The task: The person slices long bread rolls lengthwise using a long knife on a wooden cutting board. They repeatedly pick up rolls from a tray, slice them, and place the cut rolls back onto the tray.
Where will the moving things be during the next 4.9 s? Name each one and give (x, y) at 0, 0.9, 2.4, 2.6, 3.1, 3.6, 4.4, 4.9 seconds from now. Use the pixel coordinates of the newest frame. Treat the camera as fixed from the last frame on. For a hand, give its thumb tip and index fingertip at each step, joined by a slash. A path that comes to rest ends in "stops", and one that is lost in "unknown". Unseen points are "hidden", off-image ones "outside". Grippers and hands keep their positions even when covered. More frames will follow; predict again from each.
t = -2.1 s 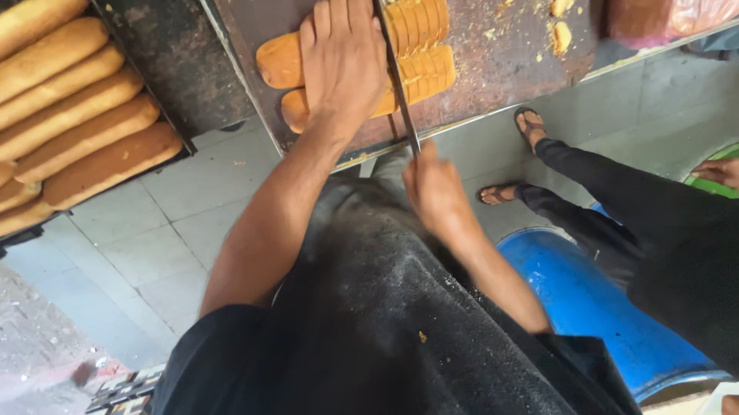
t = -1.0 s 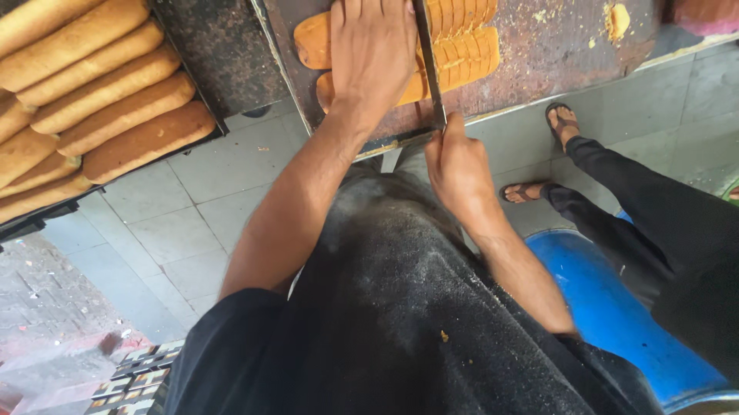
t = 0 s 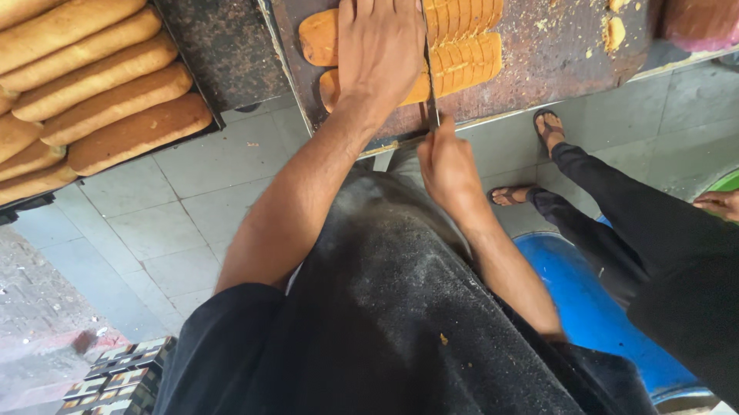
long knife with dark blade: (430, 67) (432, 82) (430, 70) (426, 76) (428, 94) (427, 110) (426, 89) (423, 102)
left hand: (415, 13)/(408, 5) (414, 13)/(405, 1) (411, 16)/(401, 1) (409, 17)/outside (412, 17)/outside (413, 13)/outside (407, 18)/outside (404, 14)/outside
right hand: (429, 151)/(440, 146) (434, 162)/(447, 158) (432, 136)/(444, 136) (428, 156)/(441, 154) (433, 173)/(445, 166) (429, 184)/(441, 178) (433, 176)/(447, 169) (425, 180)/(439, 173)

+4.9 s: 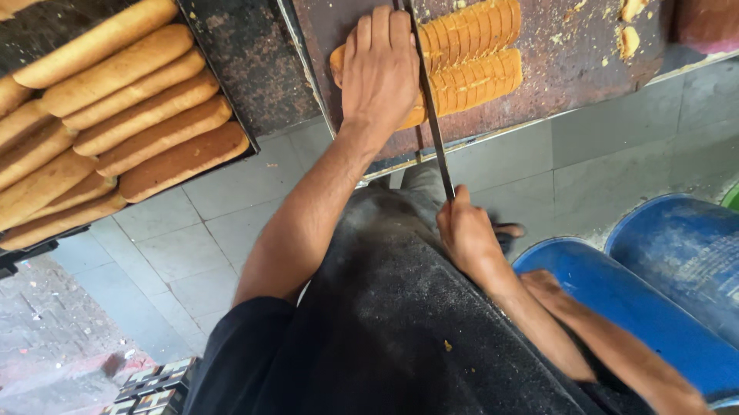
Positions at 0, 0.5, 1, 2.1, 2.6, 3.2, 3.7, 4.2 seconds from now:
long knife with dark blade: (433, 119) (427, 118) (429, 94) (432, 134) (427, 93) (420, 84) (420, 94) (433, 86)
right hand: (438, 192)/(451, 185) (430, 190)/(443, 178) (435, 166)/(444, 161) (436, 198)/(448, 185) (435, 160)/(445, 158) (422, 166)/(434, 158) (422, 173)/(434, 169) (432, 149)/(442, 147)

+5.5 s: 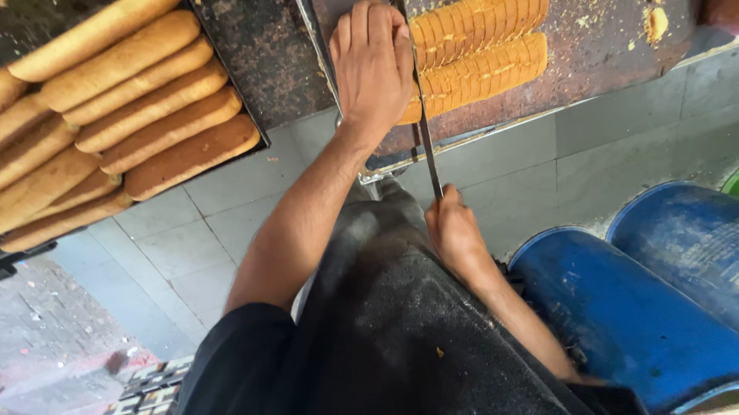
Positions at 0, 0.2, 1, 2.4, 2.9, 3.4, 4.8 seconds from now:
long knife with dark blade: (424, 124) (422, 87) (414, 86) (415, 96) (413, 107) (413, 126) (410, 107)
left hand: (403, 29)/(399, 23) (404, 29)/(400, 23) (395, 33)/(388, 21) (385, 35)/(383, 21) (383, 36)/(382, 24) (380, 33)/(380, 21) (378, 37)/(381, 30)
right hand: (426, 191)/(437, 183) (427, 171)/(437, 163) (416, 169)/(429, 164) (425, 183)/(435, 178) (421, 189)/(432, 180) (420, 202)/(431, 193) (418, 188)/(428, 180)

